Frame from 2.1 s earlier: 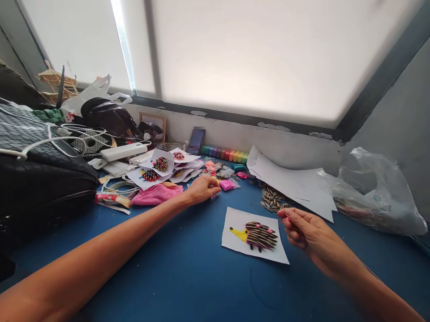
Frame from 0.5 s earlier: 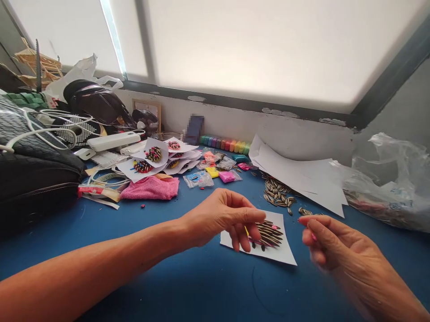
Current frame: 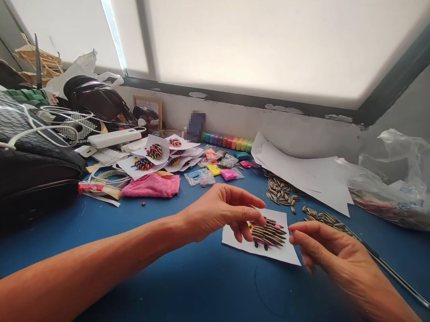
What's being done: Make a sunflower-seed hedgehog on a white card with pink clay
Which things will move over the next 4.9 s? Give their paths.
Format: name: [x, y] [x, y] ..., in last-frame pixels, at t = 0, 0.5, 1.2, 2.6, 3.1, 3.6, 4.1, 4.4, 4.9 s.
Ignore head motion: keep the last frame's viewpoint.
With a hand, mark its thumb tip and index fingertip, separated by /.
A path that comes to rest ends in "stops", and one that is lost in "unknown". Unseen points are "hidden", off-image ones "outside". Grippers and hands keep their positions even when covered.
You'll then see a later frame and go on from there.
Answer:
small pink clay ball: [292, 234] [287, 234] hidden [288, 238] [279, 235] [278, 238] stops
left hand: [271, 216]/[267, 213] [268, 214]/[266, 218] [277, 215]/[263, 221] [269, 227]/[266, 225] [266, 230]/[263, 228] [265, 232]/[264, 232] [265, 229]/[262, 234] [271, 224]/[273, 231] [266, 225]/[268, 231]
right hand: [290, 230]/[287, 237] [288, 231]/[283, 233] [288, 232]/[289, 249] [287, 237]/[283, 232] [282, 239]/[275, 236] [283, 239]/[275, 235] [289, 237]/[279, 231] [296, 234]/[286, 230] [296, 233]/[286, 231]

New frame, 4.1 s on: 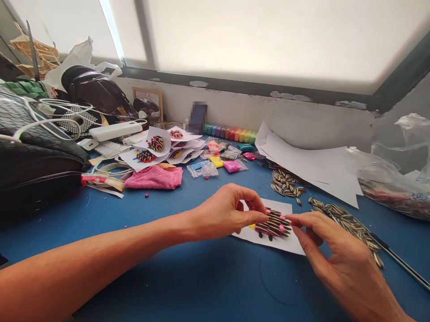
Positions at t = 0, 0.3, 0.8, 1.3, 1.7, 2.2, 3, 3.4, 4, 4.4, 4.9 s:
left hand: [271, 219]/[268, 224] [278, 215]/[279, 222] [272, 215]/[274, 221] [274, 217]/[273, 223] [273, 219]/[273, 223] [276, 220]/[275, 228] [273, 217]/[279, 225] [267, 209]/[274, 214] [246, 215]/[252, 193] [247, 249]/[253, 197] [244, 243]/[256, 198]
right hand: [297, 228]/[286, 221] [305, 224]/[294, 221] [305, 224]/[293, 221] [305, 225]/[293, 222] [305, 225]/[293, 222] [303, 227]/[290, 223] [287, 235]/[272, 222] [296, 230]/[284, 222] [301, 230]/[285, 222] [316, 218]/[305, 219] [290, 205]/[291, 218]

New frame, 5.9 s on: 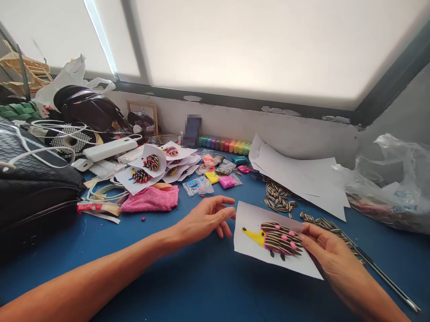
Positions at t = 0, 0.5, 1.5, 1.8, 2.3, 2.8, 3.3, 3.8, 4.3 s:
white card with seed hedgehog: [275, 240] [250, 231] hidden hidden hidden [173, 152] stops
small pink clay ball: [293, 245] [265, 239] hidden hidden hidden hidden hidden hidden hidden
left hand: [240, 209]/[239, 207] [232, 201]/[233, 215] [227, 229]/[226, 229] [229, 230]/[228, 228] [227, 230]/[234, 226] [227, 229]/[228, 229] [231, 225]/[234, 226] [230, 218]/[230, 208] [227, 210]/[227, 197]
right hand: [289, 232]/[291, 234] [266, 233]/[270, 229] unknown

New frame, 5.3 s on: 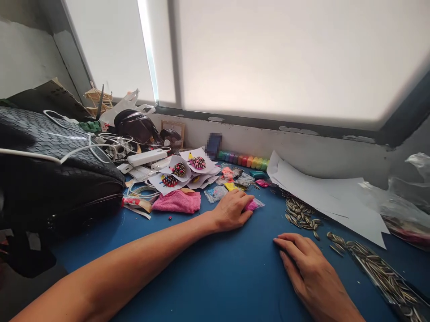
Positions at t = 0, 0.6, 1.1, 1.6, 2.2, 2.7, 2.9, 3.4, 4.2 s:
blank white card: hidden hidden hidden hidden [343, 205] [338, 201] [306, 214] [282, 191] [370, 180]
small bag of pink clay: [253, 205] [263, 206] [261, 203] stops
small red scrap: hidden hidden hidden hidden hidden hidden [221, 270] [221, 270] [185, 277]
left hand: [251, 212]/[255, 200] [261, 211]/[263, 201] [255, 194]/[256, 188] [318, 212]/[316, 206] [323, 208]/[321, 201] [292, 177]/[289, 182] [274, 200]/[263, 200] [254, 193]/[251, 195] [300, 169]/[298, 172]
right hand: [280, 250]/[273, 241] [281, 250]/[272, 243] [284, 251]/[272, 245] [288, 253]/[274, 248] [288, 253]/[275, 251] [321, 237]/[311, 232] [326, 234]/[309, 235] [318, 237]/[296, 234] [184, 267]/[195, 229]

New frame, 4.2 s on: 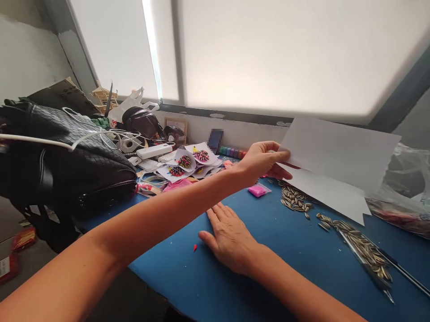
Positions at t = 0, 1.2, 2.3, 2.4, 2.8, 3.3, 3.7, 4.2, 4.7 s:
blank white card: [338, 155] [283, 247] [285, 239] stops
black-grip pen: hidden [347, 241] [291, 226] [292, 224] [291, 225] [293, 225] [303, 212] [302, 219] [294, 214]
small red scrap: [196, 247] [156, 276] stops
left hand: [292, 154]/[289, 156] [264, 217]/[273, 222] [268, 226]/[271, 210] [257, 208]/[262, 201] [253, 196]/[256, 198] [256, 196]/[260, 190] [268, 212]/[271, 200] [276, 243]/[274, 215] [273, 249]/[273, 214]
right hand: [195, 236]/[202, 210] [354, 250]/[366, 264] [285, 209]/[288, 225] [286, 210]/[289, 227] [286, 209]/[288, 227] [289, 208]/[291, 226] [299, 205]/[298, 215] [287, 210]/[289, 222] [282, 206]/[279, 217]

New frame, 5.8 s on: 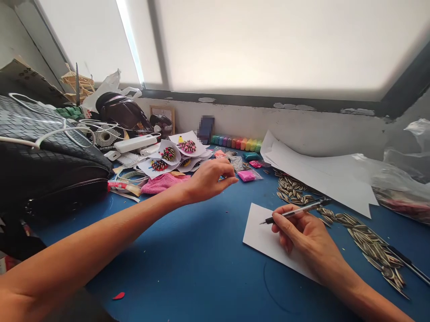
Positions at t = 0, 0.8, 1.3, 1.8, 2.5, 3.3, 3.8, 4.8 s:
black-grip pen: [294, 212] [295, 207] [286, 206] [284, 206] [287, 204] [289, 206] stops
left hand: [237, 184]/[237, 183] [260, 256]/[265, 210] [261, 255]/[263, 205] [260, 254]/[263, 207] [261, 256]/[265, 208] [262, 254]/[263, 207] [261, 242]/[266, 209] [258, 245]/[263, 206]

